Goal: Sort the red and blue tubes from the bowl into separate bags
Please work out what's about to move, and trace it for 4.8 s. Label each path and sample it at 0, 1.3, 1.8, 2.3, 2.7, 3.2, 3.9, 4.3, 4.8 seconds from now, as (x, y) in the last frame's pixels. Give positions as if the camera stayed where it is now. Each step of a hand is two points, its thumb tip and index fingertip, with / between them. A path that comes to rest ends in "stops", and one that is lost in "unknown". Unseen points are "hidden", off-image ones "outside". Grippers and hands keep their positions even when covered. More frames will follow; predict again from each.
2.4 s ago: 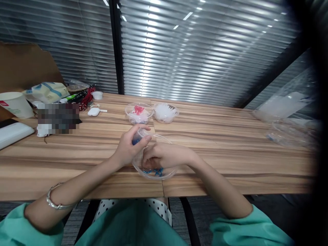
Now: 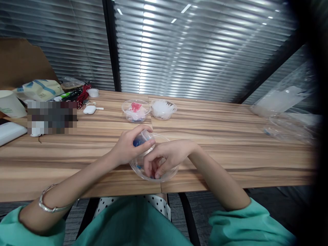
small clear bag of blue tubes: (141, 139) (138, 140) (135, 138) (127, 133) (131, 134) (131, 135) (132, 135) (134, 138) (136, 140)
bunch of small blue tubes: hidden hidden (150, 172) (150, 172) (150, 172) (150, 172) (152, 172) (156, 173) (157, 175)
left hand: (154, 141)/(151, 133) (151, 143)/(149, 136) (148, 138)/(147, 131) (134, 127)/(138, 128) (139, 132)/(141, 130) (142, 132)/(144, 131) (143, 132)/(143, 131) (147, 136)/(146, 133) (149, 139)/(147, 135)
right hand: (157, 180)/(150, 178) (146, 134)/(149, 129) (146, 133)/(144, 130) (147, 148)/(137, 157) (149, 165)/(138, 175) (150, 165)/(143, 177) (155, 165)/(148, 179) (160, 170)/(155, 179) (164, 169)/(154, 183)

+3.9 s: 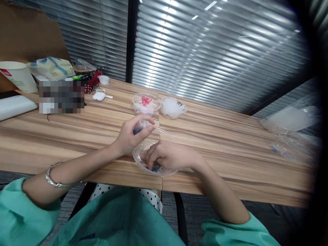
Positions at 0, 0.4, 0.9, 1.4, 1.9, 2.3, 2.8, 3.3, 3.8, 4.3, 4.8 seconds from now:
small clear bag of blue tubes: (141, 127) (144, 131) (145, 133) (145, 133) (145, 132) (145, 133) (147, 134) (142, 133) (145, 134) (144, 130) (147, 134)
bunch of small blue tubes: (156, 167) (159, 169) (161, 171) (163, 173) (165, 173) (165, 170) (165, 165) (165, 160) (160, 129) hidden hidden
left hand: (154, 126)/(153, 125) (157, 131)/(155, 128) (159, 134)/(156, 130) (159, 135)/(156, 130) (157, 134)/(156, 129) (157, 135)/(156, 129) (157, 136)/(157, 130) (154, 135)/(154, 129) (158, 141)/(157, 132) (156, 136)/(158, 123) (159, 137)/(158, 128)
right hand: (158, 161)/(150, 173) (163, 167)/(157, 175) (167, 167)/(156, 178) (167, 177)/(161, 177) (164, 173)/(161, 177) (167, 181)/(166, 176) (169, 179)/(170, 178) (163, 163)/(170, 161) (158, 132)/(164, 132) (160, 129)/(153, 128) (159, 153)/(161, 157)

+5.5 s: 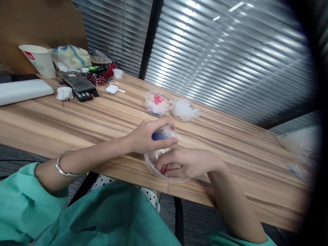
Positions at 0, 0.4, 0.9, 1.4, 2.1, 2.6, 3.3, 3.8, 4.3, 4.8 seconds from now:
small clear bag of blue tubes: (161, 134) (161, 134) (161, 134) (163, 138) (163, 139) (164, 139) (163, 137) (155, 125) (158, 130) (155, 122)
few small blue tubes: hidden (166, 172) (166, 172) (165, 178) (162, 178) hidden hidden (176, 140) (172, 126) hidden
left hand: (177, 142)/(173, 131) (176, 142)/(173, 132) (175, 143)/(173, 131) (179, 146)/(175, 135) (178, 148)/(175, 134) (178, 149)/(175, 136) (177, 148)/(174, 134) (170, 127)/(169, 123) (175, 138)/(171, 123) (170, 124)/(166, 115)
right hand: (167, 175)/(160, 179) (167, 166)/(158, 177) (170, 161)/(160, 168) (170, 176)/(161, 183) (170, 176)/(167, 184) (169, 183)/(166, 187) (171, 185)/(167, 186) (173, 150)/(177, 143) (173, 128)/(172, 126) (161, 146)/(151, 150)

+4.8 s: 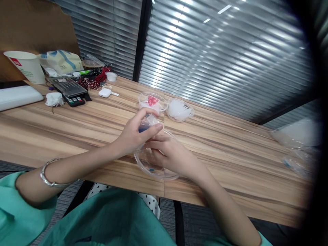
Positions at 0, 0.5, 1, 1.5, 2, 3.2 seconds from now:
small clear bag of blue tubes: (148, 124) (149, 126) (154, 132) (155, 134) (150, 130) (150, 133)
left hand: (162, 126)/(158, 117) (163, 130)/(160, 121) (171, 138)/(166, 128) (171, 141)/(166, 130) (165, 134)/(161, 122) (150, 118)/(158, 116)
right hand: (155, 149)/(145, 153) (152, 156)/(153, 161) (161, 170)/(153, 173) (163, 164)/(157, 172) (159, 144)/(157, 143) (161, 136)/(157, 130)

